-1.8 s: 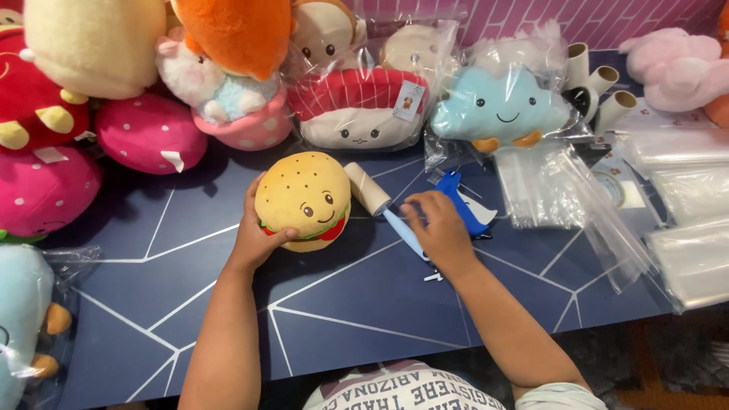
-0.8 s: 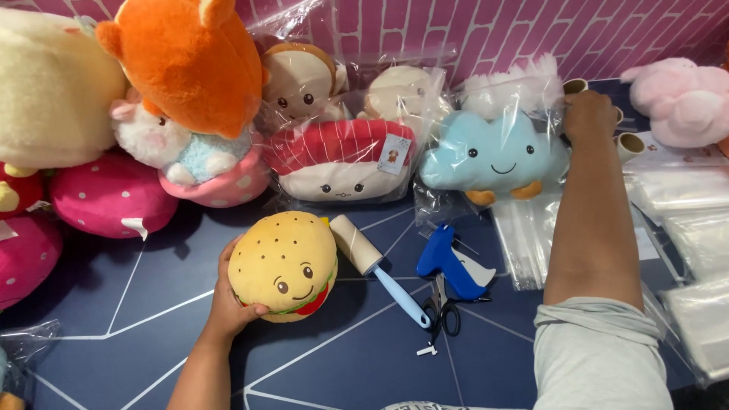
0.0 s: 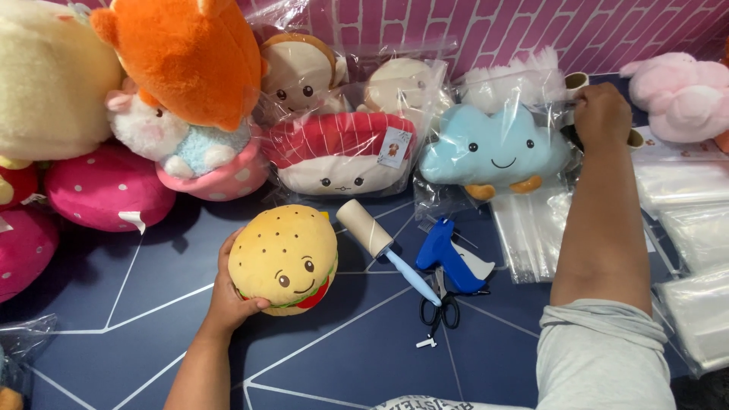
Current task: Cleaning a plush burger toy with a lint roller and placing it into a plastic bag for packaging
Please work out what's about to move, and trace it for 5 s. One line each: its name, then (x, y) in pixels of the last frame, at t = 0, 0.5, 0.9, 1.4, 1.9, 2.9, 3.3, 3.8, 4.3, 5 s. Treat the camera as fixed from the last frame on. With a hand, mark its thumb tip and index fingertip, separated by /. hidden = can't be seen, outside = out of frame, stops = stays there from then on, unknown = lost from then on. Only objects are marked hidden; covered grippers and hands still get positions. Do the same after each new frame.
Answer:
small paper tag: hidden (551, 121) (381, 337) (368, 306) (346, 306) (346, 296) (364, 320) (358, 296) (337, 287) (349, 279)
blue tagging gun: (451, 259) (451, 259) (451, 259) (442, 248) (454, 255) (415, 322) (417, 330) (394, 317) (371, 299) (389, 290)
left hand: (265, 304)/(241, 231) (276, 306)/(227, 232) (380, 361)/(355, 310) (362, 298)/(358, 292) (328, 301)/(326, 283) (339, 311)/(333, 296) (357, 329)/(364, 322) (325, 277)/(313, 262) (308, 262)/(306, 244) (318, 214)/(317, 210)
right hand: (585, 101)/(577, 95) (577, 114)/(569, 102) (383, 334)/(372, 330) (449, 277)/(453, 240) (459, 288)/(460, 219) (382, 337)/(374, 325) (383, 334)/(378, 311) (380, 313)/(376, 286) (365, 303)/(359, 270) (368, 293)/(367, 269)

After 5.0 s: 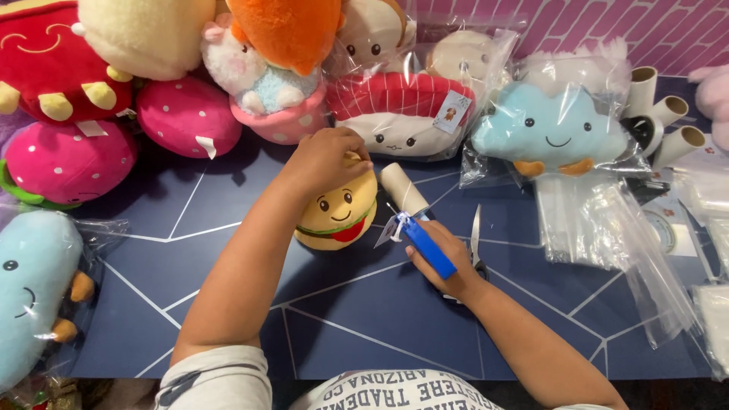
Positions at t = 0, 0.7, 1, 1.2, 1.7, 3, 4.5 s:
small paper tag: (387, 231) (371, 233) (367, 234) (366, 234) (362, 233) hidden hidden
blue tagging gun: (426, 246) (398, 246) (394, 248) (393, 248) (383, 251) (376, 245) (381, 238)
left hand: (367, 165)/(366, 163) (362, 208)/(364, 186) (360, 208)/(362, 194) stops
right hand: (404, 247)/(406, 225) (394, 247)/(391, 220) (392, 250)/(388, 222) (389, 253)/(387, 222) (380, 254)/(387, 222) (378, 242)/(381, 216) (389, 231)/(392, 229)

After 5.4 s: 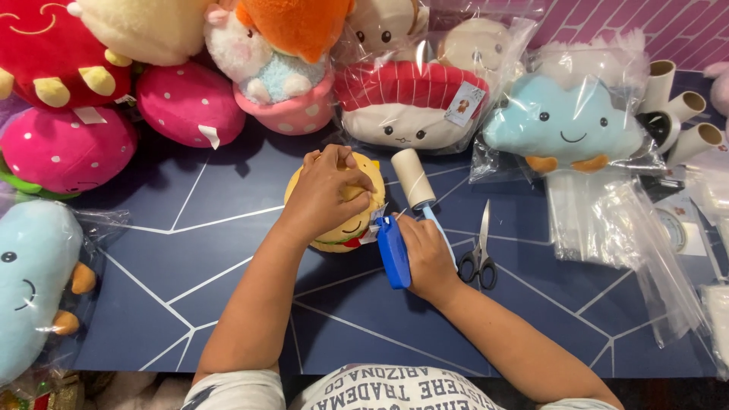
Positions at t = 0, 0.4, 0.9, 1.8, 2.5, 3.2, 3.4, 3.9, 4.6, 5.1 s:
small paper tag: (374, 223) (380, 216) (381, 205) (373, 220) (375, 211) (379, 214) (380, 212) (386, 216) (390, 221) hidden
blue tagging gun: (392, 251) (400, 251) (431, 242) (424, 210) (481, 216) (492, 224) (505, 232) stops
clear plastic bag: (660, 264) (660, 264) (660, 264) (660, 264) (660, 264) (660, 264) (660, 264) (631, 235) (588, 287) (364, 333)
left hand: (369, 200)/(369, 193) (372, 201)/(372, 187) (369, 195)/(375, 191) (379, 206)/(378, 179) (330, 250)/(267, 171) (320, 241)/(294, 176) (314, 240)/(295, 177) (315, 239)/(303, 182) (320, 260)/(276, 199) (337, 315)/(324, 238)
right hand: (392, 249)/(395, 226) (396, 250)/(401, 225) (412, 233)/(413, 226) (391, 216)/(397, 212) (488, 240)/(498, 206) (491, 250)/(502, 210) (547, 217)/(553, 204) (627, 250)/(647, 238) (616, 300)/(636, 277) (394, 262)/(387, 263)

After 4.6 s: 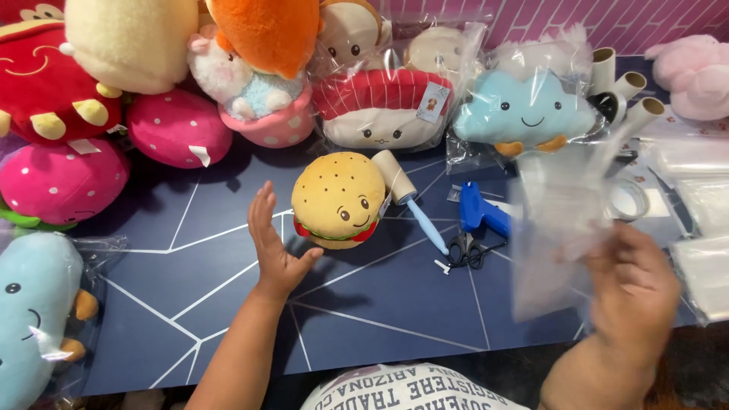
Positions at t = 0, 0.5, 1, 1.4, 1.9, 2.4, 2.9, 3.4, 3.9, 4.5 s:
plush burger toy: (338, 199) (338, 199) (338, 199) (338, 199) (338, 199) (338, 199) (344, 196) (383, 192) (372, 233) (351, 244)
clear plastic bag: (564, 233) (373, 291) (318, 261) (283, 257) (282, 275) (244, 289) (210, 275) (221, 256) (243, 249) (246, 247)
left hand: (323, 250)/(276, 198) (345, 299)/(324, 232) (243, 283)/(209, 256) (196, 271)/(150, 252) (194, 267)/(178, 245) (314, 292)/(280, 251) (309, 280)/(289, 260) (304, 259)/(307, 261) (317, 261)/(314, 250) (302, 258)/(306, 240)
right hand: (593, 250)/(608, 227) (392, 238)/(385, 243) (402, 194)/(397, 200) (392, 209)/(387, 212) (368, 227)/(383, 206) (348, 237)/(374, 169) (342, 238)/(364, 183) (384, 232)/(426, 177) (380, 280)/(423, 222) (360, 286)/(371, 238)

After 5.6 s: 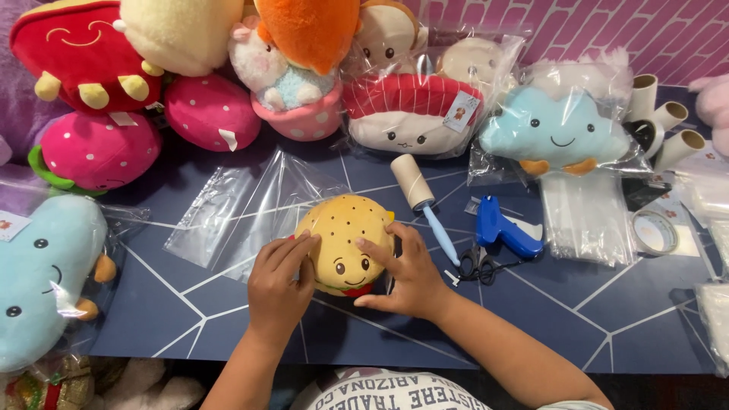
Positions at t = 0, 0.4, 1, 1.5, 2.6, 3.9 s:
plush burger toy: (345, 244) (341, 250) (336, 241) (331, 238) (310, 224) (280, 253)
small paper tag: hidden (392, 279) (374, 277) (359, 276) (337, 264) (333, 269)
clear plastic bag: (262, 222) (269, 210) (274, 212) (275, 217) (280, 212) (297, 259)
left hand: (299, 250)/(316, 240) (302, 250)/(319, 241) (317, 269)/(307, 255) (304, 279)/(298, 268) (303, 282)/(301, 283) (341, 305)/(340, 296)
right hand: (358, 298)/(362, 239) (345, 271)/(331, 216) (330, 253)/(344, 222) (365, 268)/(344, 203) (342, 255)/(350, 188) (346, 249)/(360, 177)

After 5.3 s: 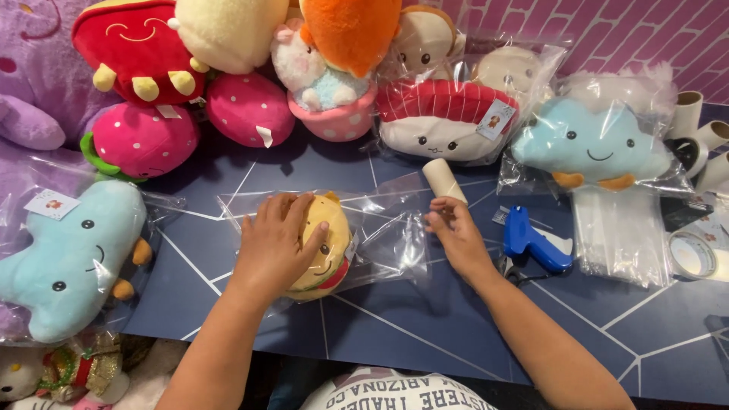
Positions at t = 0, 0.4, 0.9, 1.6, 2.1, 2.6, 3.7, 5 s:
plush burger toy: (308, 247) (304, 248) (304, 248) (328, 269) (336, 250) (341, 152) (335, 202) (335, 202)
small paper tag: (352, 245) (356, 249) (356, 249) (376, 252) (374, 221) (374, 183) (358, 249) (358, 249)
clear plastic bag: (336, 239) (336, 248) (333, 257) (353, 258) (344, 228) (354, 169) (346, 249) (346, 249)
lint roller with blue handle: (450, 194) (450, 194) (450, 194) (450, 194) (450, 194) (450, 194) (438, 185) (413, 179)
left hand: (326, 227)/(310, 199) (350, 172)/(337, 174) (368, 197)/(352, 213) (322, 182)/(322, 200) (313, 155)/(313, 164) (278, 179)/(275, 174) (300, 328)/(303, 326) (295, 332)/(299, 334)
right hand: (430, 218)/(434, 204) (440, 286)/(433, 268) (420, 286)/(409, 283) (464, 267)/(459, 273) (447, 200)/(471, 185) (440, 197)/(443, 184) (430, 193)/(423, 190) (403, 171)/(398, 169)

